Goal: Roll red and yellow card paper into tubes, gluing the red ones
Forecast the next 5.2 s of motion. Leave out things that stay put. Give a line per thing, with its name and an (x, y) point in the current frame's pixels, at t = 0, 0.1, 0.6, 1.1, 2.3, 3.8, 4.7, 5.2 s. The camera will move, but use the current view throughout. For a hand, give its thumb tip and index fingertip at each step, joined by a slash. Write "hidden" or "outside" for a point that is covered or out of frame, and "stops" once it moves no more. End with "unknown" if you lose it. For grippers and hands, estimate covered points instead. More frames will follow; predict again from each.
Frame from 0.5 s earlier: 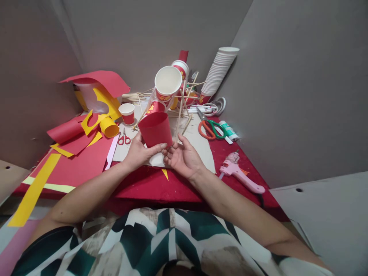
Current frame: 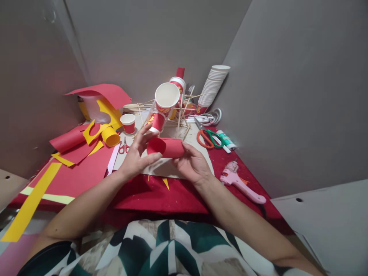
red paper tube: (167, 148) (170, 146) (167, 156) (164, 156) (161, 152) (165, 154) (160, 162) (157, 165)
red paper tube: (68, 140) (68, 140) (68, 140) (68, 140) hidden (146, 150) (146, 153) (148, 152)
left hand: (162, 155)/(154, 126) (151, 143)/(147, 123) (149, 136)/(146, 132) (126, 140)/(126, 139) unknown
right hand: (178, 143)/(178, 140) (184, 140)/(185, 138) (169, 164)/(169, 167) (166, 165)/(164, 166) (165, 160)/(163, 161) (160, 167)/(170, 132) (152, 163)/(148, 141) (155, 158)/(155, 158)

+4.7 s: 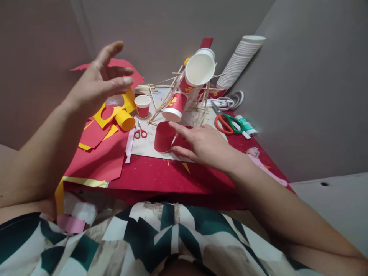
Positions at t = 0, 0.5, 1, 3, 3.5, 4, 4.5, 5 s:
red paper tube: (182, 146) (179, 149) (250, 126) (236, 106) stops
red paper tube: (164, 136) (166, 135) (240, 102) (218, 100) stops
small red card sheet: (95, 134) (95, 134) hidden (102, 149) (190, 163) (193, 158) (196, 153) (191, 166)
yellow card strip: (60, 196) (60, 196) (60, 196) (60, 196) (60, 196) (55, 181) (43, 161) (80, 144)
right hand: (174, 146)/(169, 123) (177, 141)/(176, 141) (252, 109)/(250, 109) (210, 133)/(213, 135) (192, 167)/(199, 139) unknown

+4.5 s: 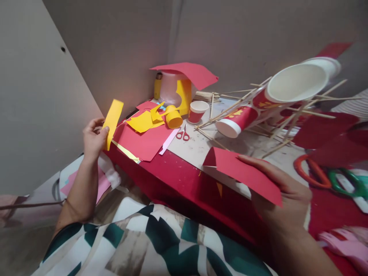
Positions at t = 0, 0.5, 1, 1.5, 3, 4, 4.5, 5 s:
small red card sheet: (243, 172) (229, 181) (231, 193) (234, 186) (236, 164) (239, 162) (237, 154) (237, 155)
yellow card strip: (112, 123) (131, 122) stops
left hand: (109, 128)/(107, 121) (178, 164)/(191, 139) (205, 205)/(211, 207) (204, 197)/(210, 200) (219, 159)/(220, 159) (221, 154)/(217, 154) (222, 148)/(220, 153) (221, 150)/(220, 154)
right hand: (240, 177)/(240, 156) (227, 191)/(226, 169) (256, 229)/(251, 204) (246, 183)/(264, 172) (260, 165)/(248, 156) (265, 162)/(259, 151) (266, 153)/(265, 179) (264, 150)/(268, 173)

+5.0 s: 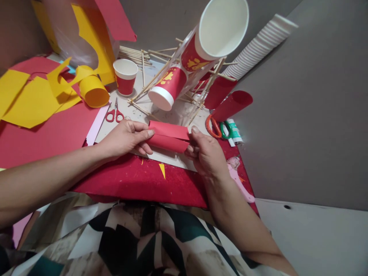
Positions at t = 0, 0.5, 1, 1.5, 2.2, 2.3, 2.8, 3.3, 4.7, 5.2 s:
small red card sheet: (168, 136) (166, 136) (165, 137) (165, 136) (161, 137) (160, 138) (72, 99) (7, 53) (3, 40) (3, 40)
large red card sheet: (46, 136) (46, 136) (46, 136) (46, 136) (46, 136) (46, 136) (46, 136) (46, 136) (61, 136) (37, 90)
left hand: (155, 134)/(155, 138) (154, 133)/(152, 137) (153, 134)/(149, 136) (152, 133)/(146, 135) (148, 130)/(144, 132) (145, 131)/(142, 133) (24, 87)/(19, 87) (1, 65)/outside (50, 176)/(61, 161) outside
right hand: (190, 128)/(194, 148) (180, 135)/(186, 151) (178, 136)/(181, 147) (176, 139)/(183, 151) (175, 142)/(176, 146) (174, 145)/(176, 149) (170, 155)/(163, 154) (163, 158)/(159, 156) (152, 161)/(155, 156) (93, 177)/(98, 169)

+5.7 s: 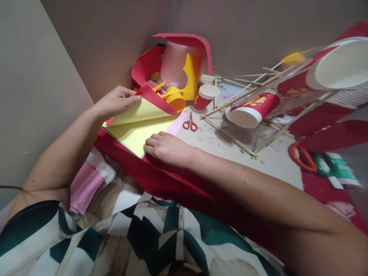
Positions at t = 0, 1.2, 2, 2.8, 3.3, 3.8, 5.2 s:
pale yellow card sheet: (138, 133) (138, 133) (138, 133) (138, 149) (138, 148) (130, 143) (126, 145)
right hand: (148, 151)/(149, 152) (138, 136)/(140, 135) (142, 142)/(146, 144) (144, 139)/(150, 144) (145, 146)/(146, 145) (143, 139)/(142, 138) (138, 149)/(139, 148)

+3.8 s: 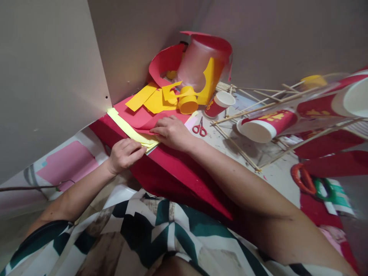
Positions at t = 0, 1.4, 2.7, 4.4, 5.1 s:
large red card sheet: (151, 118) (149, 118) (158, 119) (162, 119) (166, 123)
pale yellow card sheet: (141, 136) (140, 138) (145, 142) hidden (295, 133)
left hand: (142, 151)/(148, 152) (143, 146)/(146, 145) (141, 135)/(152, 131) (150, 129)/(154, 125) (151, 147)/(160, 122)
right hand: (151, 135)/(150, 134) (147, 144)/(147, 143) (149, 151)/(151, 153) unknown

